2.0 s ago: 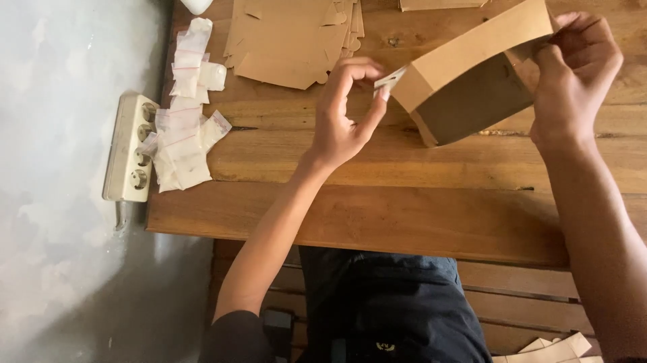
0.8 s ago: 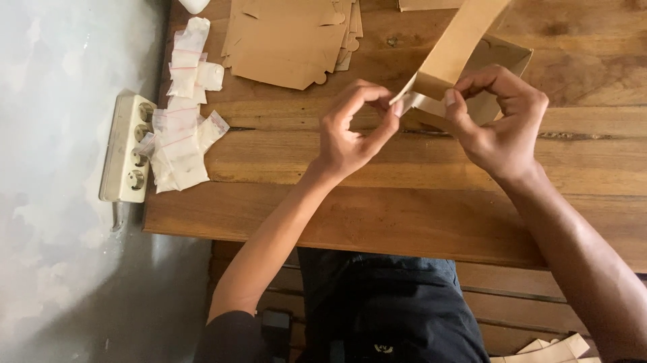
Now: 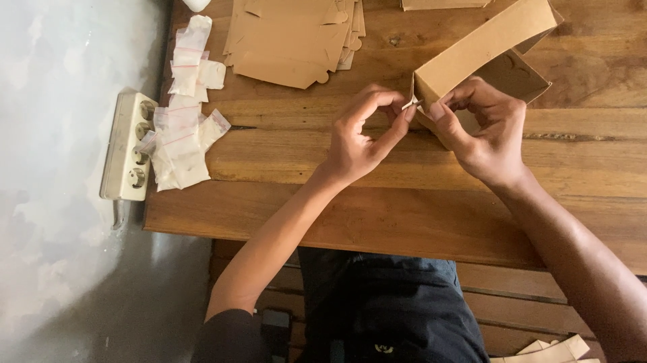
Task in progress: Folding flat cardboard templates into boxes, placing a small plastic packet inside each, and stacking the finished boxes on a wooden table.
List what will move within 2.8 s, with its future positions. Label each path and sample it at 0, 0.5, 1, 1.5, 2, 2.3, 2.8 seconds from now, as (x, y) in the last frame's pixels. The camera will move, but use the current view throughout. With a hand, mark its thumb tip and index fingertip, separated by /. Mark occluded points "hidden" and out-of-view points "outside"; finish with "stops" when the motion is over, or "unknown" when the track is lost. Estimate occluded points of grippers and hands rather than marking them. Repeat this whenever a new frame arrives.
folded brown cardboard box: (481, 69) (477, 72) (475, 71) (480, 77) (475, 80) (443, 87) (426, 92)
left hand: (411, 113)/(408, 108) (409, 109)/(409, 106) (413, 115)/(413, 109) (412, 112)/(413, 106) (415, 112)/(399, 99) (377, 82)/(377, 81) (365, 71)/(363, 67)
right hand: (435, 104)/(444, 112) (430, 107)/(438, 106) (426, 109)/(436, 108) (424, 110)/(432, 113) (431, 113)/(425, 105) (427, 122)/(420, 92) (472, 91)/(505, 34)

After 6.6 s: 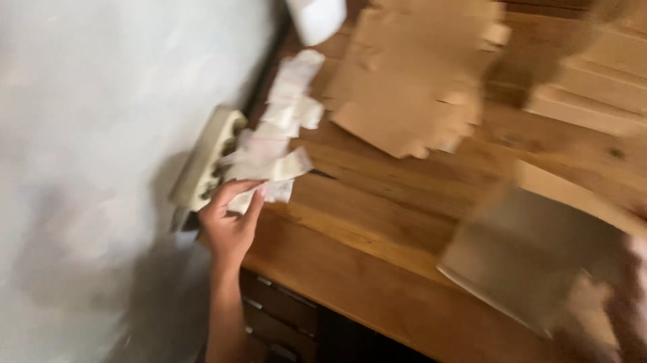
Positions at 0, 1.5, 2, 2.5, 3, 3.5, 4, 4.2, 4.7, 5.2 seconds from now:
folded brown cardboard box: hidden (576, 300) (589, 305) (582, 307) (555, 303) (536, 336) (529, 298) (537, 302) (579, 257) (628, 206)
small plastic packet of white powder: (247, 194) (522, 289) (508, 276) (501, 287) (489, 278) hidden hidden hidden hidden hidden
left hand: (266, 192)/(263, 186) outside/(488, 280) outside/(504, 288) outside/(451, 274) (529, 352)/(441, 266) outside/(470, 287) (524, 356)/(449, 281) outside/(480, 283) (550, 288)/(543, 227) (564, 217)/(587, 188)

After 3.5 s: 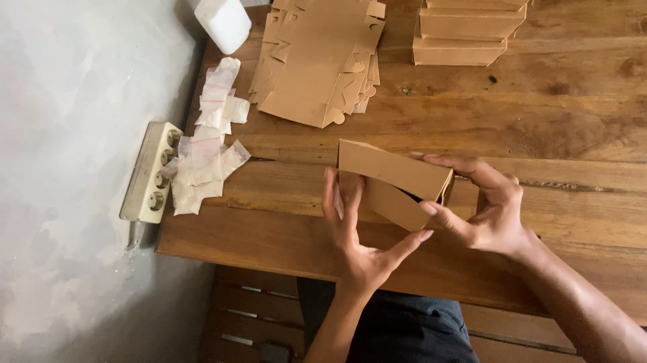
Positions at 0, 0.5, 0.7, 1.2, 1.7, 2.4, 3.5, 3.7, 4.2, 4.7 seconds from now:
folded brown cardboard box: (394, 184) (399, 168) (405, 170) (436, 134) (458, 86) (466, 71) (470, 75) stops
flat cardboard box template: (315, 56) (315, 56) (315, 56) (315, 56) (315, 56) (315, 56) (315, 56) (316, 43) (303, 41) (332, 85)
left hand: (425, 231)/(358, 178) (422, 226)/(353, 189) (426, 226)/(370, 176) (437, 174)/(422, 129) (439, 119)/(447, 90) (432, 122)/(449, 78) (318, 126)/(324, 96) (315, 104)/(327, 94) (245, 50)/(253, 36) (238, 67)/(250, 66)
right hand: (423, 203)/(433, 157) (435, 207)/(414, 189) (419, 209)/(426, 172) (439, 164)/(441, 134) (454, 114)/(457, 102) (464, 97)/(468, 79) (413, 146)/(397, 135) (414, 146)/(398, 137) (416, 143)/(400, 133) (418, 134)/(415, 102)

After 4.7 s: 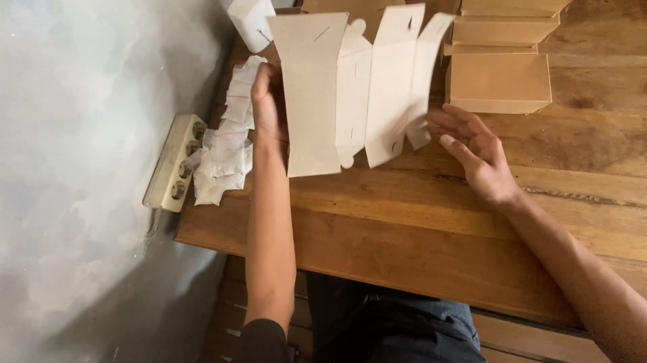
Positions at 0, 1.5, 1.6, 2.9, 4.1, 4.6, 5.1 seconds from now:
flat cardboard box template: (356, 89) (398, 202) (403, 208) (393, 211) stops
left hand: (274, 65)/(286, 64) (343, 97)/(343, 82) (389, 131)/(390, 113) (452, 253)/(454, 209) stops
right hand: (446, 139)/(444, 108) (491, 212)/(476, 192) (501, 227)/(485, 207) (462, 255)/(499, 214) (457, 243)/(493, 206) (460, 224)/(491, 191) (470, 173)/(501, 141)

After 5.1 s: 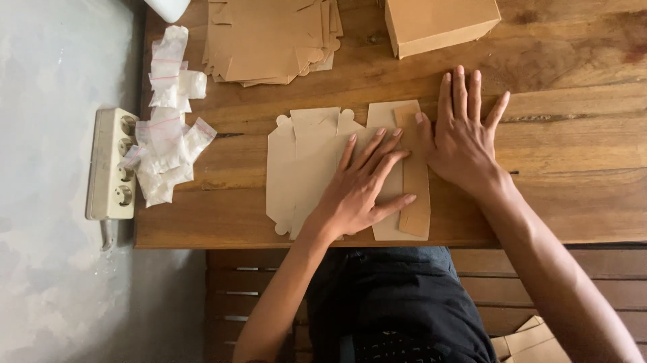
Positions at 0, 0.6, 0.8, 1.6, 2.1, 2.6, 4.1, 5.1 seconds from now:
flat cardboard box template: (348, 171) (346, 172) (347, 172) (347, 171) (348, 172) (349, 172) (351, 175) (343, 154)
left hand: (414, 198)/(407, 155) (412, 198)/(406, 152) (412, 198)/(406, 152) (412, 198)/(407, 152) (412, 198)/(408, 151) (415, 200)/(408, 153) (449, 360)/outside outside
right hand: (420, 115)/(448, 73) (428, 214)/(452, 168) (427, 201)/(455, 156) (420, 147)/(456, 103) (422, 210)/(456, 162) (417, 138)/(449, 96) (423, 159)/(410, 117) (448, 151)/(483, 169)

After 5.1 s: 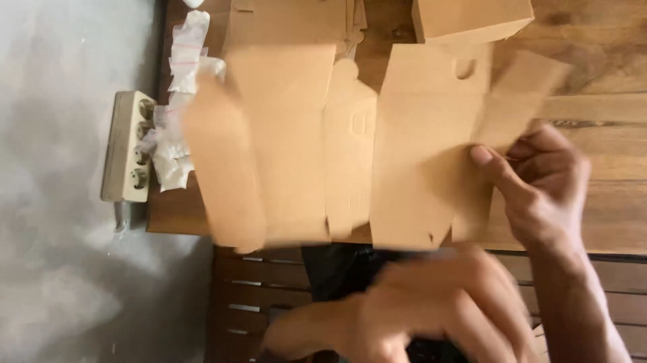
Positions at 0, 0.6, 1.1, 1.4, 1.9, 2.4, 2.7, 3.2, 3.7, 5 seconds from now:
flat cardboard box template: (364, 149) (381, 166) (359, 161) stops
left hand: outside (438, 204)/(434, 147) (419, 179)/(417, 130) (426, 195)/(423, 142) (425, 195)/(422, 142) (424, 195)/(420, 145) stops
right hand: (474, 152)/(510, 172) (478, 154)/(472, 141) (432, 194)/(425, 176) (434, 193)/(447, 154) (427, 154)/(457, 111) (430, 113)/(459, 71) (431, 172)/(445, 121) (436, 193)/(446, 150) (424, 128)/(446, 85) (428, 162)/(454, 117)

